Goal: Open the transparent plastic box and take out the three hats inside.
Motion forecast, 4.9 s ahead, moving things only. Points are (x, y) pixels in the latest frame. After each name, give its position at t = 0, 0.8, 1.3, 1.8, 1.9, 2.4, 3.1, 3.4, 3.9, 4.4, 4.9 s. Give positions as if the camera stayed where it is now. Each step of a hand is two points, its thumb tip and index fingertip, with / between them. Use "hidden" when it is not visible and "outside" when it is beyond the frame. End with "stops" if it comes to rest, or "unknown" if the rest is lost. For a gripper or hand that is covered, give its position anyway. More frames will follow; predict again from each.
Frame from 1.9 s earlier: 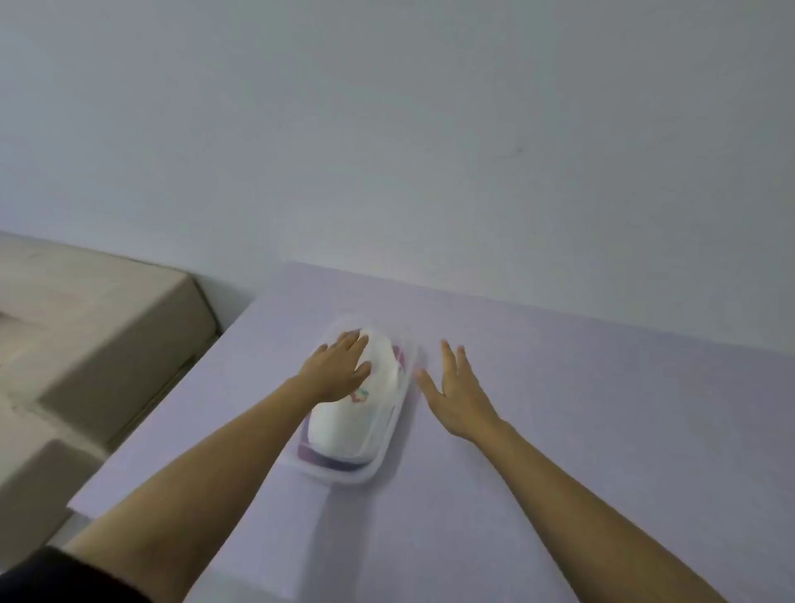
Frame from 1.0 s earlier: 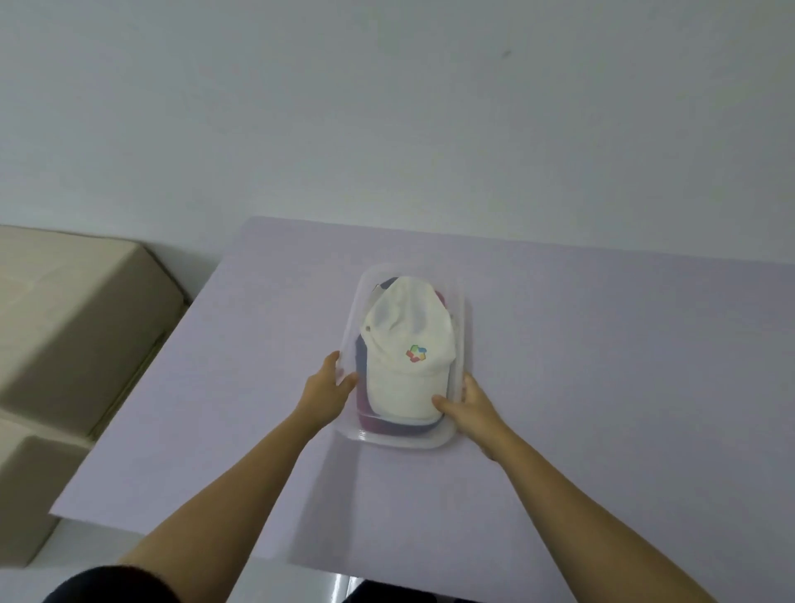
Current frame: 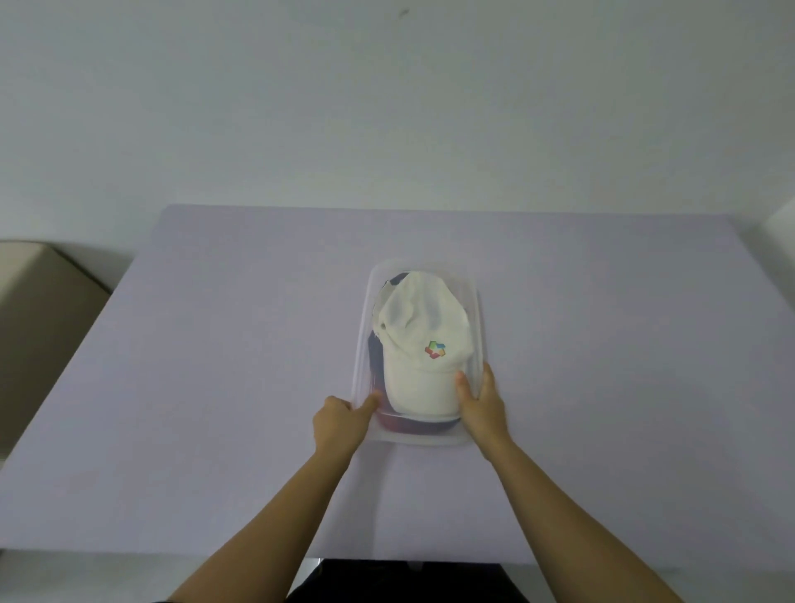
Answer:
transparent plastic lid: (420, 343) (420, 347) (421, 342) (314, 294) (281, 300) (307, 358) stops
white cap with colorful logo: (425, 346) (424, 347) (424, 347) (424, 347) (424, 347) (424, 347) (424, 347) (424, 347) (419, 343) (412, 334) (539, 269)
left hand: (378, 391)/(349, 417) (374, 396)/(352, 419) (384, 389)/(361, 397) (261, 340)/(245, 318) (229, 349)/(219, 326) (254, 400)/(252, 383) (266, 412)/(246, 396) (356, 364)/(335, 341) (358, 371)/(349, 341) stops
right hand: (459, 373)/(481, 361) (457, 373)/(476, 364) (471, 365)/(471, 363) (469, 387)/(483, 363) (474, 393)/(484, 363) (474, 390)/(485, 361) (473, 390)/(485, 365) (462, 385)/(483, 360) (443, 350)/(468, 343) (441, 327)/(447, 323) (570, 273)/(577, 270)

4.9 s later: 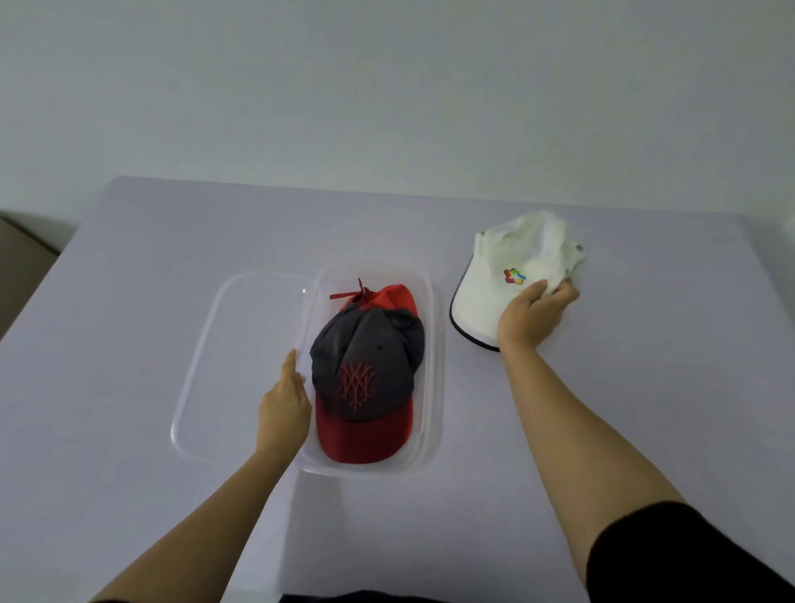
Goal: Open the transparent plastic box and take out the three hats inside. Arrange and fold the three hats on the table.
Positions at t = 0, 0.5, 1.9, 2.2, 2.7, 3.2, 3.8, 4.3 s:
dark gray cap with maroon brim: (365, 380) (365, 380) (503, 403) (488, 409) (492, 404) stops
red cap with black patch: (385, 300) (385, 300) (385, 300) (385, 300) (366, 368) (345, 365) (550, 369) (654, 379)
left hand: (295, 380)/(291, 350) (295, 379)/(291, 350) (295, 380)/(292, 351) (297, 380)/(292, 352) (297, 380)/(293, 351) (308, 355)/(284, 323) (510, 321)/(495, 308) (621, 354)/(598, 348)
right hand: (545, 285)/(555, 280) (506, 290)/(522, 285) (538, 355)/(541, 376) (527, 369)/(539, 361) (362, 353)/(407, 328) (352, 341)/(397, 301) (580, 347)/(650, 315) (662, 358)/(693, 333)

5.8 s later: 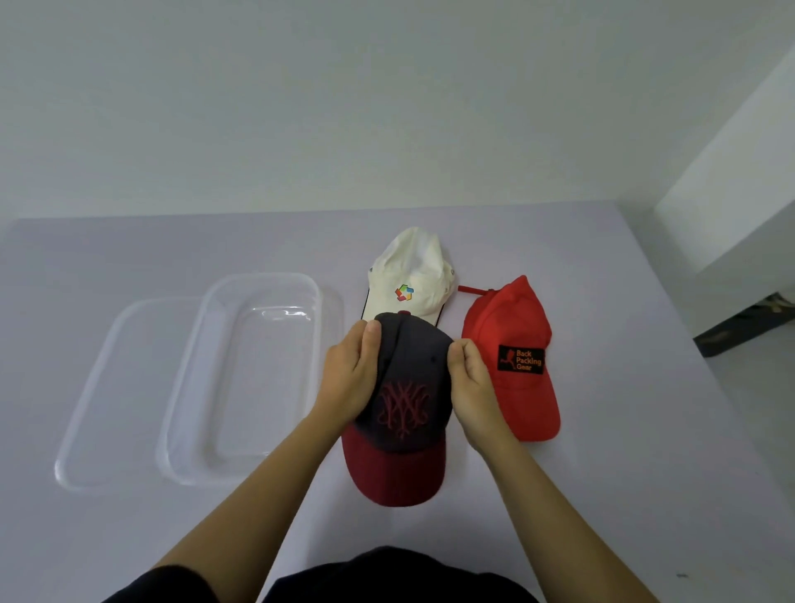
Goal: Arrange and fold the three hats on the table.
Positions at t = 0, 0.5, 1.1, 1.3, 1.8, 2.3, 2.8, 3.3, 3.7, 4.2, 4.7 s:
dark gray cap with maroon brim: (400, 407) (400, 405) (408, 391) (418, 379) (405, 355) (402, 418) (404, 425) (405, 423) (407, 423) (405, 422) (403, 431)
left hand: (373, 321)/(371, 356) (363, 309)/(368, 348) (372, 293)/(385, 324) (371, 305)/(393, 322) (360, 320)/(368, 335) (361, 392)/(348, 383) (367, 359)/(376, 365) (382, 359)/(382, 365) (386, 363)/(385, 376) (372, 358)/(374, 374) (373, 360)/(370, 384)
right hand: (450, 342)/(440, 364) (478, 327)/(449, 354) (463, 344)/(430, 354) (475, 340)/(439, 347) (446, 360)/(429, 349) (434, 429)/(449, 415) (433, 378)/(432, 387) (437, 381)/(443, 380) (433, 379)/(436, 370) (440, 361)/(440, 373) (443, 381)/(446, 394)

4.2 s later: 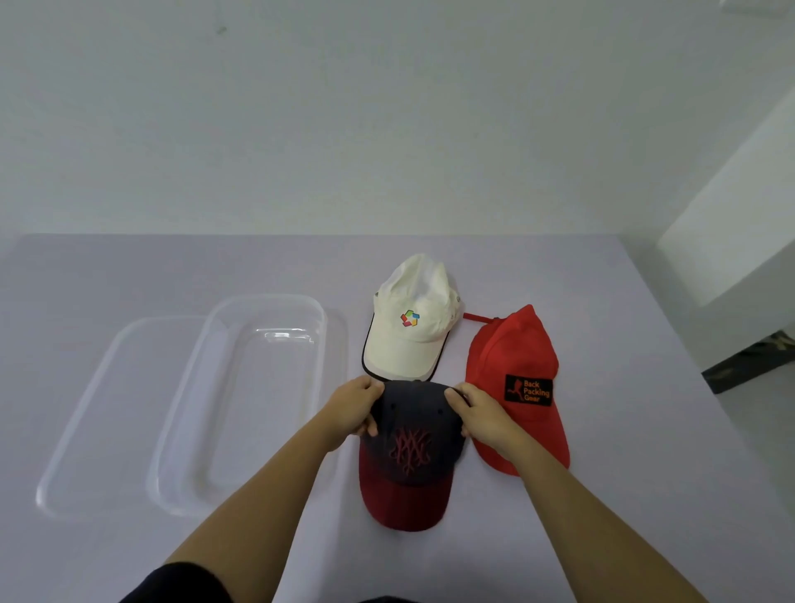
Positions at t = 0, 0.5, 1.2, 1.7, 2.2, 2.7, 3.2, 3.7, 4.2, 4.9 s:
dark gray cap with maroon brim: (410, 453) (407, 463) (409, 462) (407, 460) (407, 460) (409, 455) (408, 440) (412, 444) (404, 444) (392, 441)
left hand: (377, 384)/(378, 401) (378, 386)/(374, 411) (355, 396)/(365, 409) (361, 367)/(363, 368) (455, 411)/(455, 384) (424, 541)/(401, 463) (404, 494)/(369, 450) (394, 503)/(371, 452) (384, 512)/(367, 454) (375, 514)/(378, 451)
right hand: (446, 390)/(445, 401) (449, 410)/(452, 424) (453, 406)/(450, 420) (475, 408)/(470, 399) (510, 452)/(510, 416) (431, 536)/(453, 450) (434, 507)/(450, 453) (432, 511)/(448, 454) (425, 515)/(439, 455) (425, 505)/(433, 462)

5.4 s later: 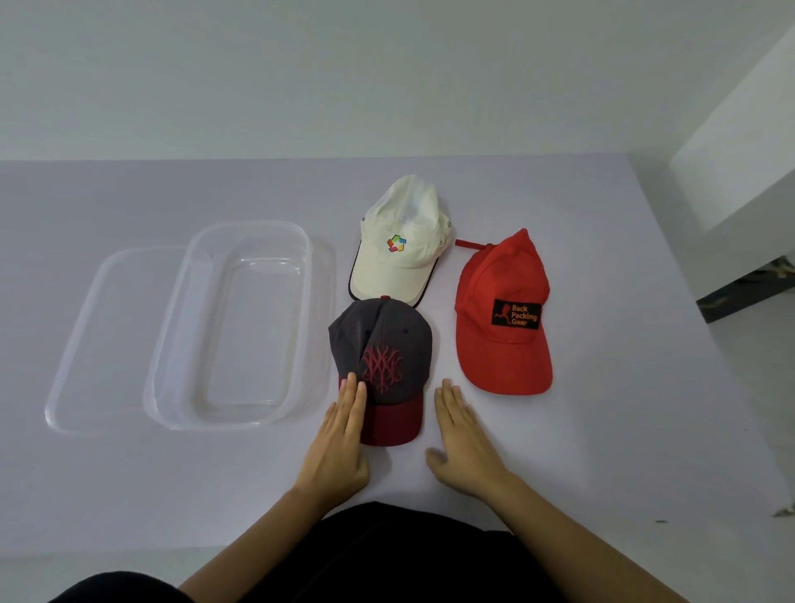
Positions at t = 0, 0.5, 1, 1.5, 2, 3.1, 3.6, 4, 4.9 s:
red cap with black patch: (506, 315) (505, 316) (516, 326) (512, 323) (510, 322) (523, 335) (532, 332) (524, 324) (520, 377)
left hand: (352, 449)/(361, 378) (474, 388)/(479, 336) (480, 386)/(484, 333) (495, 383)/(478, 322) (497, 376)/(473, 329) (528, 300)/(518, 279) (523, 267)/(504, 270) (521, 246)/(523, 262) (495, 293)/(484, 319)
right hand: (430, 441)/(440, 382) (522, 386)/(552, 350) (541, 381)/(547, 348) (533, 381)/(528, 351) (534, 377)/(526, 343) (563, 394)/(581, 341) (565, 396)/(588, 335) (554, 390)/(573, 332) (558, 309)/(561, 344)

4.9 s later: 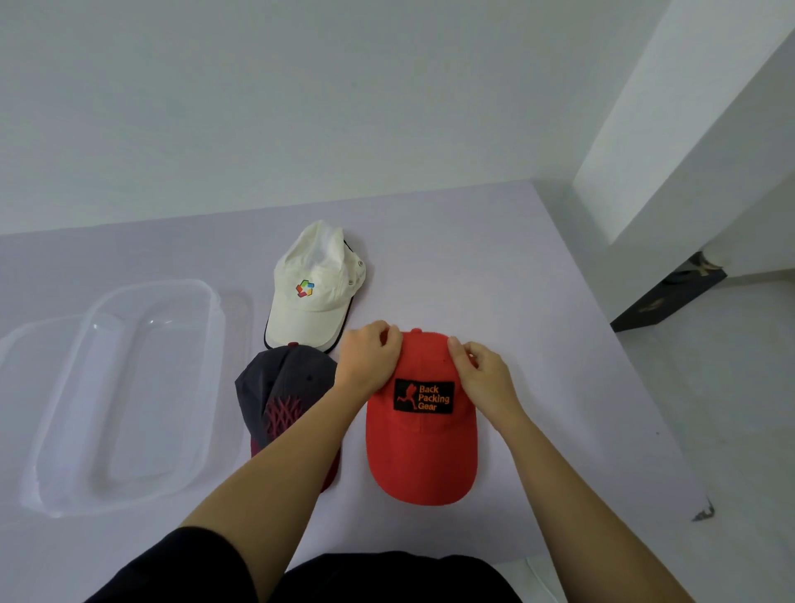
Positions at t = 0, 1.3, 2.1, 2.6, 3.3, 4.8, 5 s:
white cap with colorful logo: (312, 286) (312, 286) (312, 286) (312, 286) (302, 274) (278, 215) (272, 212)
left hand: (392, 329)/(383, 356) (388, 347)/(385, 362) (377, 350)/(379, 366) (335, 280)/(341, 297) (274, 305)/(270, 300) (263, 273)/(238, 214) (260, 272)/(237, 211)
right hand: (450, 339)/(456, 373) (471, 352)/(467, 368) (466, 352)/(467, 369) (430, 306)/(427, 301) (330, 328)/(328, 289) (310, 262)/(308, 226) (285, 259)/(288, 209)

